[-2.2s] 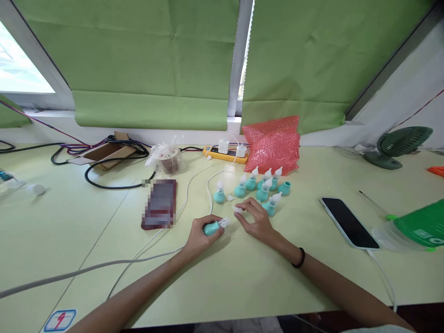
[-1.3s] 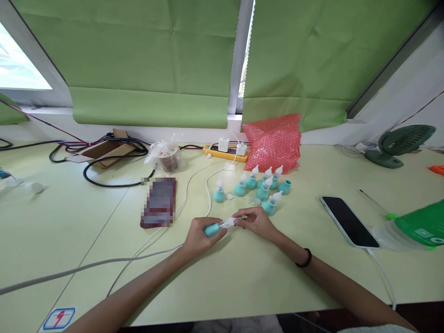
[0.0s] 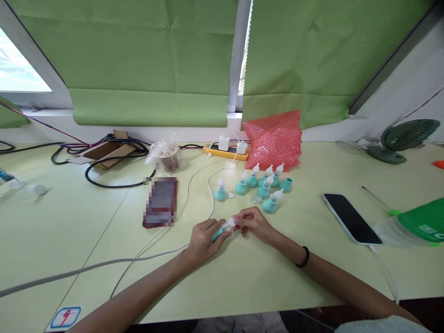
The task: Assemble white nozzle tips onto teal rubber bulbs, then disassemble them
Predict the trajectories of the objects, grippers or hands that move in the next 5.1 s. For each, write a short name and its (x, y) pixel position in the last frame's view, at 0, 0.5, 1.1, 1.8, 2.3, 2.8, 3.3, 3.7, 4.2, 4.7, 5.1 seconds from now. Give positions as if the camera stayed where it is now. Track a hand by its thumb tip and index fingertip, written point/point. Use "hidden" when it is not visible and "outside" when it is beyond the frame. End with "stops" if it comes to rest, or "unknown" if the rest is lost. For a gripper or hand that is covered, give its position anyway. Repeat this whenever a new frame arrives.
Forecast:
teal rubber bulb: (216, 234) (235, 229) (289, 197) stops
white nozzle tip: (232, 223) (250, 219) (301, 182) (301, 187) stops
clear plastic nozzle connector: (256, 200) (256, 200) (256, 200) hidden hidden (229, 219) (230, 220) stops
left hand: (228, 232)/(227, 225) (235, 242)/(235, 216) (232, 233)/(233, 235) (225, 226)/(227, 227) (223, 220)/(225, 218) (225, 218)/(227, 216) (226, 218)/(228, 219) (225, 220)/(229, 220) (219, 224)/(230, 216) (220, 230)/(233, 216) (220, 231)/(233, 216)
right hand: (235, 222)/(235, 224) (249, 213)/(252, 219) (291, 180)/(298, 186) (253, 207)/(244, 205) (246, 207)/(237, 205) (232, 224)/(230, 215) (232, 223)/(230, 216) stops

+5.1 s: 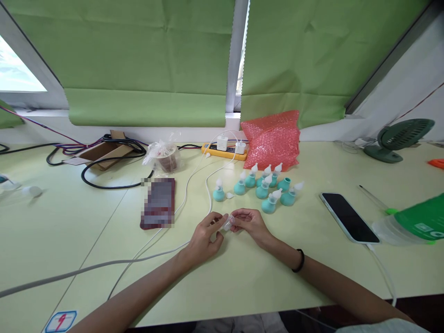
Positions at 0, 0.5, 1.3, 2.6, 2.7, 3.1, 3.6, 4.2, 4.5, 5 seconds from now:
clear plastic nozzle connector: (228, 223) (229, 224) (223, 227) (217, 222) (216, 221) (219, 219) (221, 219) (222, 218) (222, 219) (224, 226)
teal rubber bulb: (284, 184) (284, 184) (284, 184) hidden hidden (292, 168) (235, 221) (237, 222) (240, 224) (240, 229)
left hand: (218, 232)/(232, 216) (220, 235)/(233, 219) (230, 231)/(232, 224) (219, 214)/(226, 215) (218, 214)/(225, 214) (220, 215)/(225, 207) (219, 214)/(220, 219) (222, 219)/(222, 210) (224, 220)/(224, 216) (229, 227)/(225, 224)
right hand: (231, 221)/(231, 217) (231, 221)/(231, 217) (230, 231)/(227, 229) unknown

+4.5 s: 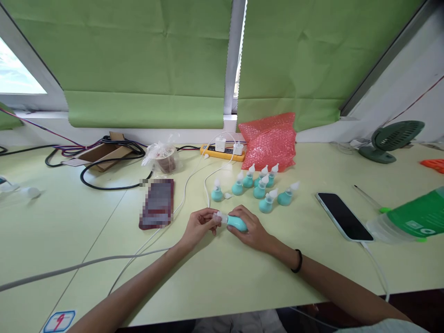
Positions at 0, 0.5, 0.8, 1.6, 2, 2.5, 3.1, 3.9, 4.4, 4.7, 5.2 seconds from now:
clear plastic nozzle connector: (220, 218) (222, 224) (223, 226) (228, 237) (226, 225) (248, 227) (254, 226) (244, 222) (241, 216) (238, 222) (238, 220)
teal rubber bulb: (237, 223) (238, 228) (239, 229) (241, 233) (240, 228) (259, 238) (258, 235) (249, 222) (247, 216) stops
white nozzle tip: (228, 195) (228, 195) (228, 195) (228, 195) (228, 195) hidden hidden (237, 219) (234, 218) stops
left hand: (222, 219)/(222, 216) (226, 225)/(223, 223) (228, 229)/(225, 227) (228, 242)/(235, 238) (223, 232)/(229, 218) (231, 204)/(236, 198) (233, 209)/(235, 208) (236, 212)/(235, 208) (233, 212)/(235, 208) (228, 209)/(231, 203) (230, 210)/(232, 205)
right hand: (231, 227)/(229, 217) (238, 226)/(230, 223) (235, 230)/(230, 225) (235, 250)/(235, 240) (231, 235)/(230, 230) (253, 239)/(248, 235) (253, 226)/(250, 227) (238, 229)/(242, 221) (238, 224)/(239, 214) (238, 226)/(238, 217) (238, 226)/(237, 212)

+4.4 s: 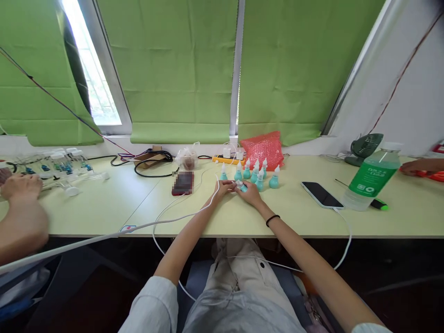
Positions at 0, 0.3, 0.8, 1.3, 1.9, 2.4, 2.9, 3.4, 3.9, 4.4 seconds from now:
left hand: (233, 180)/(235, 180) (230, 177)/(232, 177) (231, 179)/(233, 179) (232, 179)/(234, 180) (232, 180)/(233, 183) (233, 179)/(234, 184) (238, 178)/(237, 182) (216, 167)/(231, 172) (216, 170)/(222, 170) unknown
right hand: (237, 187)/(238, 185) (236, 187)/(236, 185) (236, 187)/(236, 182) (236, 188)/(235, 180) (236, 189)/(233, 182) (236, 189)/(233, 183) (239, 184)/(239, 177) (242, 182)/(246, 169) (248, 182)/(246, 174) (250, 185)/(246, 175)

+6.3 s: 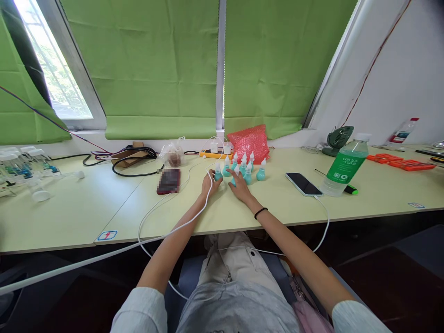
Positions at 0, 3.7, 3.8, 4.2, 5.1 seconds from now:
left hand: (222, 180)/(218, 174) (187, 320)/(191, 325) (195, 299)/(197, 307) (226, 178)/(221, 186) (214, 179)/(212, 179)
right hand: (231, 183)/(227, 170) (232, 183)/(228, 172) (232, 183)/(226, 173) (226, 188)/(222, 188) (224, 183)/(220, 175)

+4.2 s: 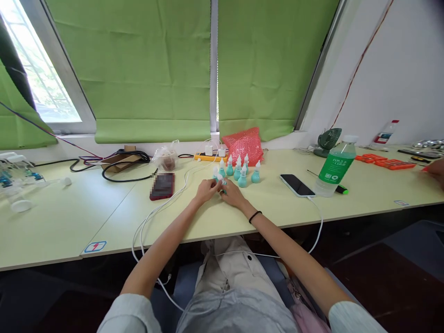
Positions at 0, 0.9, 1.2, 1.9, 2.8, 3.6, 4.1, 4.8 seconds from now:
clear plastic nozzle connector: (224, 182) (221, 177) (215, 185) hidden hidden hidden hidden hidden
left hand: (222, 181)/(217, 189) (210, 183)/(208, 183) (214, 190)/(210, 190) (213, 187)/(216, 185) (212, 187)/(214, 188) stops
right hand: (223, 191)/(218, 191) (220, 186)/(216, 178) (218, 191)/(217, 181) (219, 192)/(216, 187) stops

